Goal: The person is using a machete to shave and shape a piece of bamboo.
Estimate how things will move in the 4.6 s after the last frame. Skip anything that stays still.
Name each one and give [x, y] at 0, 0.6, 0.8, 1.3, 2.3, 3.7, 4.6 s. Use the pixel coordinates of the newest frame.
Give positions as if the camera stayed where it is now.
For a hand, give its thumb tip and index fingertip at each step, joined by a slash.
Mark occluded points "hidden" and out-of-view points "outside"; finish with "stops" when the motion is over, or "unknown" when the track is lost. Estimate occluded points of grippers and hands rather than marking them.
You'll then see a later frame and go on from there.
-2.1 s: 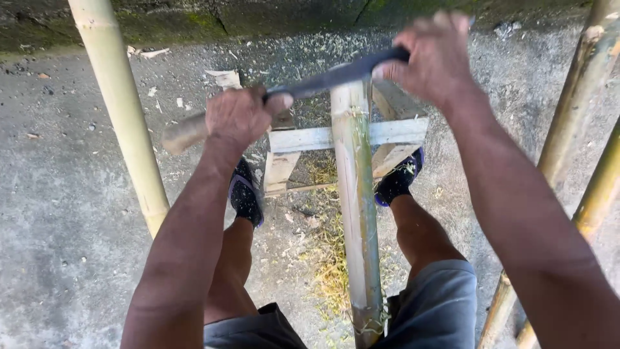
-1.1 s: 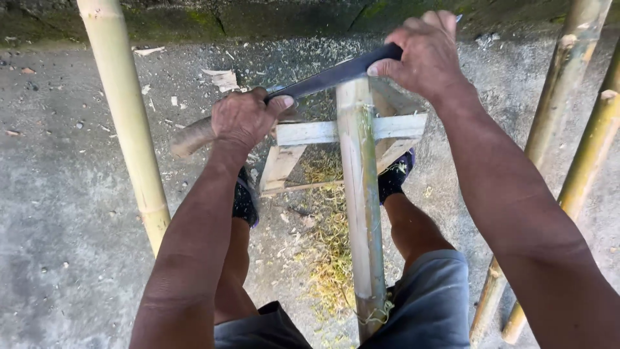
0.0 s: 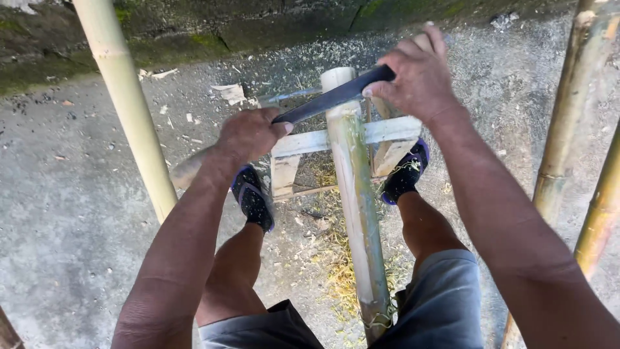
machete with a wooden handle: [312, 108] [332, 104] [333, 91] [330, 104] [320, 90] [330, 115] [237, 125]
left hand: [292, 124]/[281, 129] [310, 117]/[288, 119] [313, 108]/[295, 112] [313, 112]/[300, 109] [304, 104]/[289, 111] [308, 128]/[296, 133] [246, 167]/[252, 184]
right hand: [364, 97]/[378, 77] [339, 213]/[363, 182] [338, 215]/[363, 182] [339, 214]/[365, 185] [338, 216]/[367, 183] [339, 219]/[365, 182] [314, 146]/[331, 104]

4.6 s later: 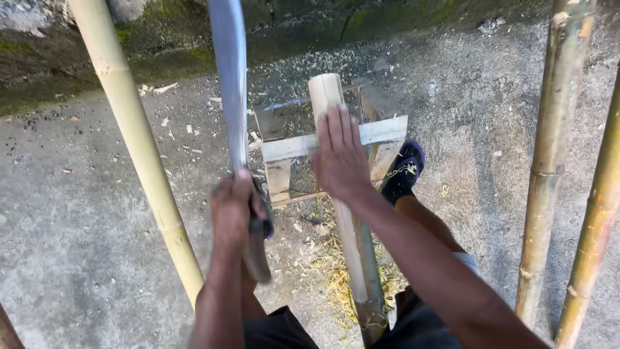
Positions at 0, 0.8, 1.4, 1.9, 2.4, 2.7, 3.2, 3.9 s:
machete with a wooden handle: [236, 136] [279, 170] [281, 156] [308, 134] [295, 116] [291, 117] [298, 129] [299, 121]
left hand: [246, 175]/[252, 191] [287, 201]/[289, 216] [287, 193]/[290, 206] [290, 154]/[275, 161] [275, 132]/[256, 141] [277, 131]/[254, 144] [282, 142]/[258, 155] [287, 138]/[264, 144]
right hand: [311, 154]/[326, 114] [334, 64]/[352, 48] [347, 191]/[351, 166] [364, 114]/[367, 94] [355, 99]/[362, 85] [349, 102]/[360, 90] unknown

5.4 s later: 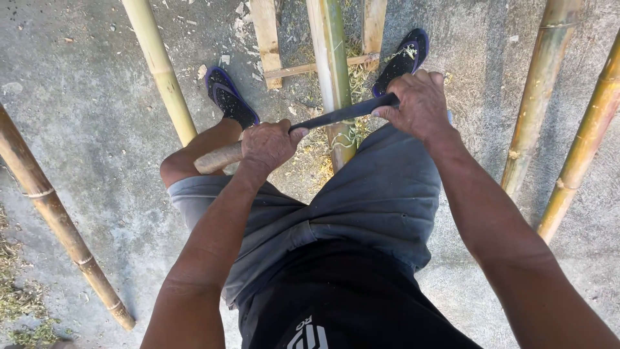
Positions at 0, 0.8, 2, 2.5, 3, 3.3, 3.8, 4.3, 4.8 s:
machete with a wooden handle: [325, 119] [306, 36] [295, 25] [301, 104] [295, 43] outside outside [299, 71] [291, 32]
left hand: [307, 129]/[286, 134] [273, 52]/[255, 67] [273, 37]/[252, 48] [277, 117]/[260, 119] [270, 52]/[255, 72] outside outside [275, 79]/[258, 91] [268, 36]/[249, 59]
right hand: [374, 118]/[391, 96] [365, 27]/[393, 14] [360, 19]/outside [356, 99]/[378, 82] [353, 28]/[380, 11] outside outside [355, 68]/[381, 55] [353, 21]/[381, 9]

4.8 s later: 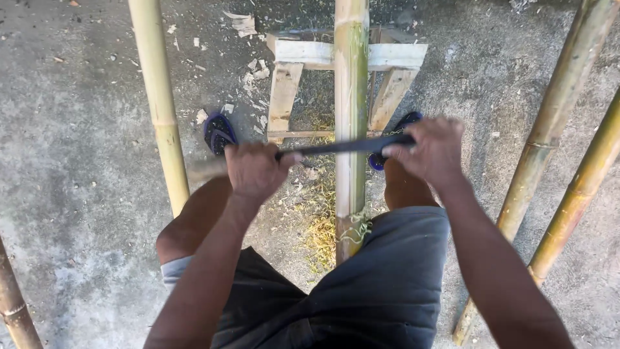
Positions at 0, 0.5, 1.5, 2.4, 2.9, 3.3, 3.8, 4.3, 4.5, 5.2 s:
machete with a wooden handle: [322, 149] [325, 34] [325, 214] [319, 37] [321, 133] [324, 199] [344, 65] [344, 41] [340, 59] [333, 147]
left hand: [301, 155]/[274, 164] [303, 42]/[273, 50] [305, 220]/[279, 218] [290, 54]/[271, 65] [293, 147]/[276, 153] [295, 206]/[279, 205] [321, 73]/[297, 82] [317, 50]/[293, 58] [310, 68]/[293, 70] [306, 154]/[285, 152]
right hand: [385, 154]/[409, 141] [395, 36]/[407, 18] [383, 220]/[405, 202] [377, 34]/[392, 16] [368, 131]/[390, 115] [372, 203]/[393, 188] [412, 69]/[435, 61] [412, 39]/[430, 26] [408, 58]/[426, 46] [391, 152]/[414, 140]

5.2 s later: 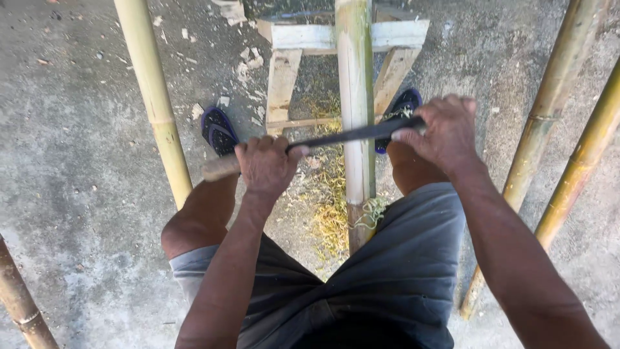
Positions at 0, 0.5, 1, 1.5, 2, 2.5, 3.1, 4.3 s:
machete with a wooden handle: [334, 139] [331, 65] [327, 58] [329, 169] [330, 89] [330, 171] [335, 203] [343, 186]
left hand: [307, 149]/[285, 148] [299, 77]/[278, 91] [301, 70]/[275, 88] [308, 176]/[283, 187] [308, 103]/[287, 115] [310, 181]/[285, 187] [311, 202]/[288, 208] [323, 201]/[300, 203]
right hand: [395, 140]/[418, 125] [388, 68]/[410, 56] [384, 54]/[411, 44] [386, 170]/[408, 152] [385, 90]/[411, 77] [383, 170]/[406, 153] [379, 196]/[405, 182] [401, 196]/[417, 181]

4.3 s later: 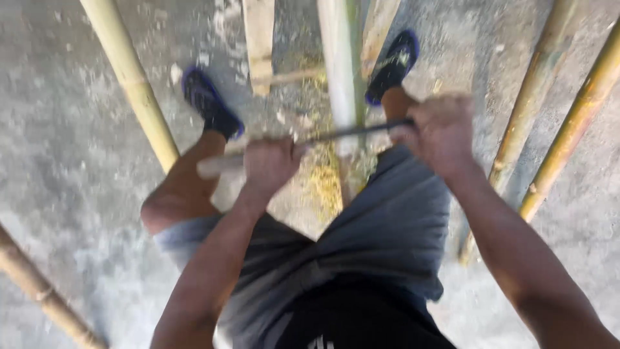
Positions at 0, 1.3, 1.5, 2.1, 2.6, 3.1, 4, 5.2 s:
machete with a wooden handle: [331, 136] [334, 130] [336, 144] [331, 159] [330, 125] outside outside outside
left hand: [311, 153]/[288, 158] [309, 147]/[287, 154] [312, 156]/[291, 162] [288, 192]/[275, 177] [266, 136]/[260, 131] [238, 21]/[234, 27] outside outside
right hand: [392, 140]/[410, 123] [392, 132]/[409, 119] [395, 153]/[417, 146] [405, 143]/[415, 129] [388, 93]/[408, 86] outside outside outside

